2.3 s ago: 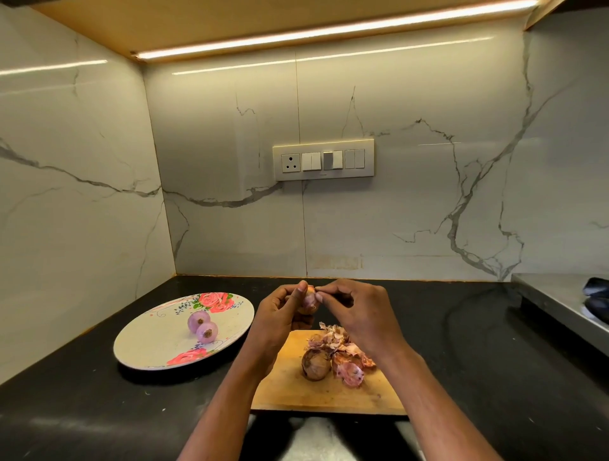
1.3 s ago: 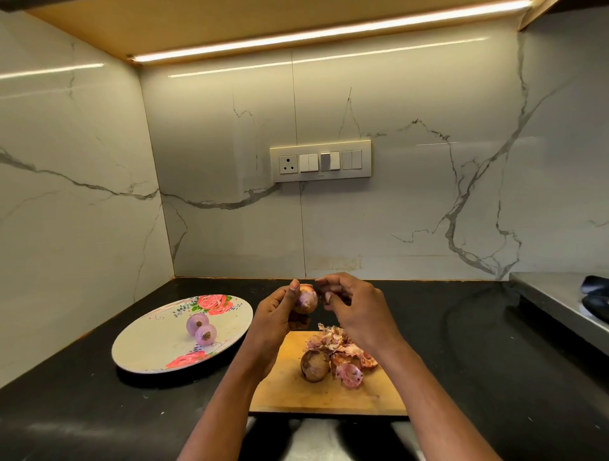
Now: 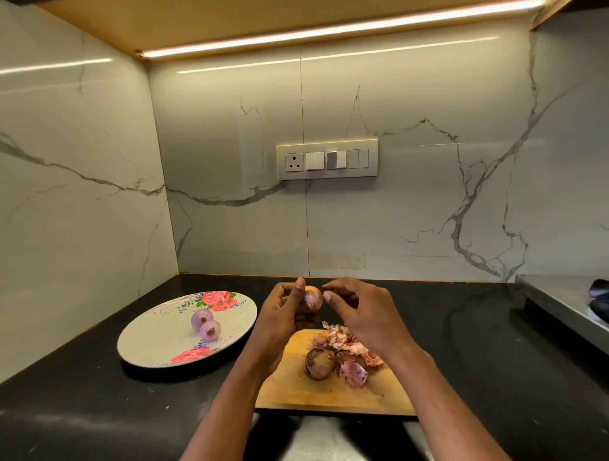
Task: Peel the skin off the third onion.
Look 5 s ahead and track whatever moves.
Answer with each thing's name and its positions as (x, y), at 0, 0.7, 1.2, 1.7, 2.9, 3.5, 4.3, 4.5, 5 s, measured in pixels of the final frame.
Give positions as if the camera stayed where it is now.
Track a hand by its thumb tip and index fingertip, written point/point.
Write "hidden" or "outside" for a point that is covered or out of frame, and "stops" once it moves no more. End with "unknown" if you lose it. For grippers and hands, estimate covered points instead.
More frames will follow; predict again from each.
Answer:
left hand: (302, 281)/(309, 286) (314, 291)/(315, 287) (309, 286)/(315, 281) (311, 290)/(317, 283) (311, 290)/(320, 285) (313, 291)/(322, 287) (314, 291)/(321, 282) (315, 290)/(319, 279) (315, 289)/(317, 275)

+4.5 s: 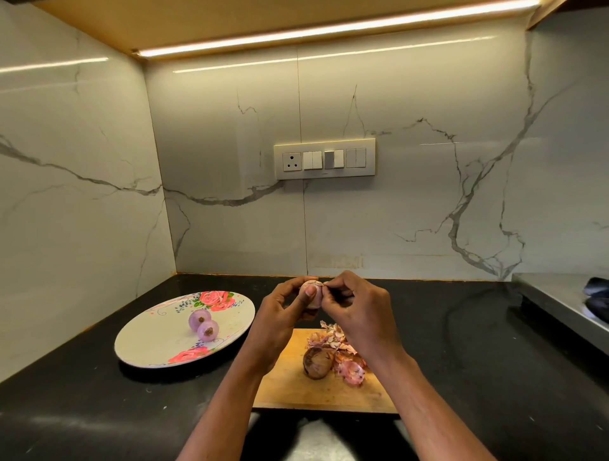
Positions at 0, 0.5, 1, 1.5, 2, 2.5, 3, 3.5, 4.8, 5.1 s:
right hand: (318, 292)/(325, 285) (320, 286)/(320, 274) (332, 289)/(334, 282) (331, 291)/(328, 282) (322, 298)/(322, 290) (321, 290)/(323, 280) (327, 288)/(330, 281) (331, 311)/(325, 305) (326, 291)/(333, 285) (321, 290)/(323, 274)

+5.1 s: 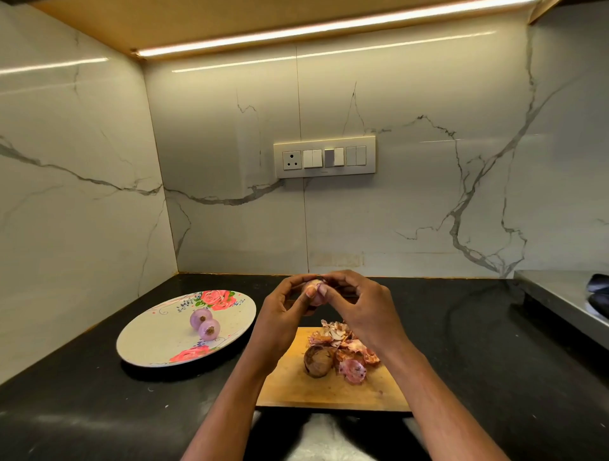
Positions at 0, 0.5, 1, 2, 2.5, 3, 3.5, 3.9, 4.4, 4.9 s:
left hand: (315, 291)/(315, 276) (319, 293)/(322, 277) (302, 285)/(309, 273) (321, 295)/(311, 273) (318, 295)/(309, 279) (325, 302)/(316, 281) (320, 297)/(310, 277) (320, 310)/(311, 282) stops
right hand: (321, 288)/(323, 272) (335, 287)/(336, 282) (336, 306)/(332, 299) (334, 292)/(328, 296) (328, 294)/(323, 285) (330, 294)/(329, 288) (344, 301)/(338, 293) (326, 289)/(323, 276) (327, 296)/(323, 289) (328, 296)/(323, 283)

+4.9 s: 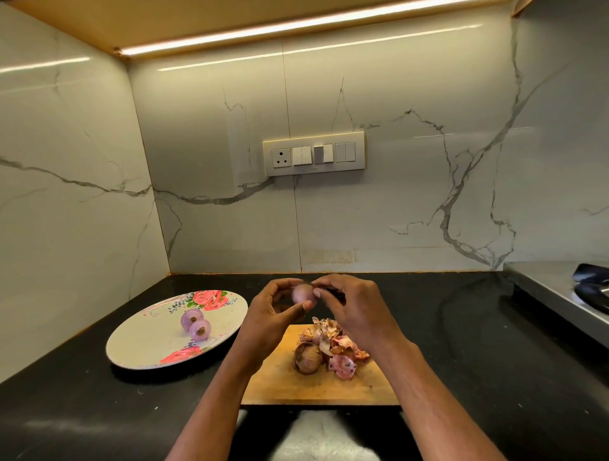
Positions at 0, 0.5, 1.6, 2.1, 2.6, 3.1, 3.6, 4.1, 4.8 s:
left hand: (310, 305)/(301, 280) (309, 304)/(302, 281) (310, 304)/(306, 279) (311, 296)/(307, 280) (309, 293)/(299, 278) (311, 301)/(301, 280) (312, 303)/(306, 283) (307, 296)/(311, 281) (302, 293)/(292, 285)
right hand: (317, 292)/(312, 280) (316, 295)/(311, 286) (323, 281)/(322, 276) (314, 291)/(318, 284) (322, 301)/(317, 298) (316, 289)/(313, 281) (318, 291)/(319, 288) (319, 292)/(317, 285) (309, 299)/(309, 282)

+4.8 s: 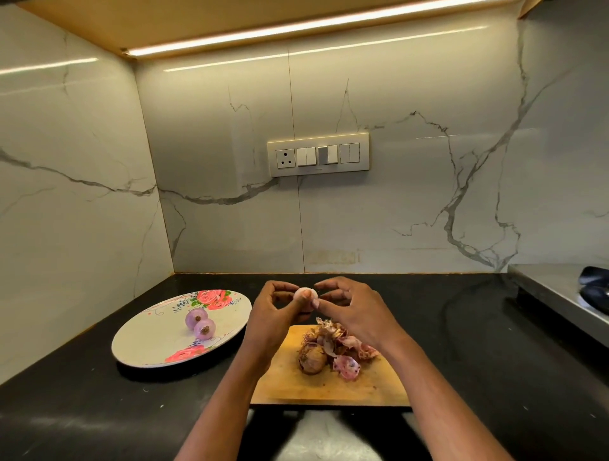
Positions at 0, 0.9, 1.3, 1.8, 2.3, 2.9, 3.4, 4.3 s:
small red onion: (305, 299) (309, 297) (306, 289) (308, 298) (315, 299) (313, 298) (306, 294) (306, 285)
left hand: (306, 293)/(296, 285) (306, 292)/(309, 281) (298, 284)/(307, 277) (310, 294)/(309, 280) (313, 296)/(316, 281) (323, 304)/(315, 283) (308, 292)/(303, 280) (297, 284)/(308, 277)
right hand: (313, 300)/(314, 283) (322, 302)/(321, 286) (333, 307)/(328, 299) (319, 292)/(315, 282) (322, 296)/(325, 287) (320, 299)/(319, 289) (319, 302)/(317, 282) (323, 275)/(316, 276)

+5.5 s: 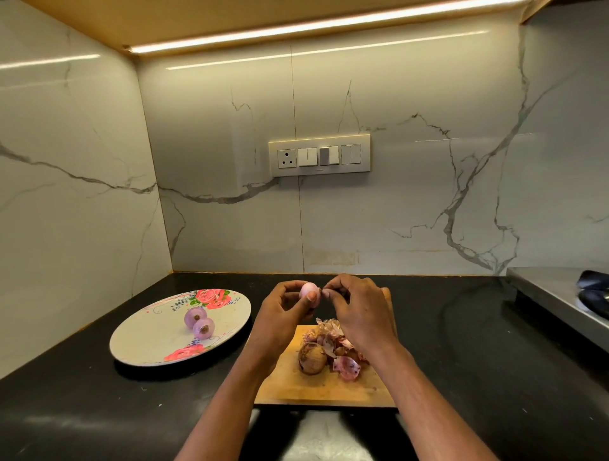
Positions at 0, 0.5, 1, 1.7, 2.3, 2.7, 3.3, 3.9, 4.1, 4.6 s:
left hand: (315, 293)/(309, 283) (299, 288)/(300, 277) (305, 292)/(306, 281) (303, 290)/(312, 287) (303, 287)/(311, 291) (293, 282)/(305, 284) (309, 289)/(311, 285) (294, 285)/(301, 282) (303, 288)/(306, 282) (303, 286)/(314, 286)
right hand: (326, 287)/(324, 286) (327, 312)/(322, 304) (315, 294)/(317, 283) (323, 294)/(324, 291) (314, 298)/(313, 289) (323, 295)/(322, 284) (317, 296)/(320, 288) (320, 296)/(315, 280) (316, 295)/(314, 284) (327, 291)/(328, 285)

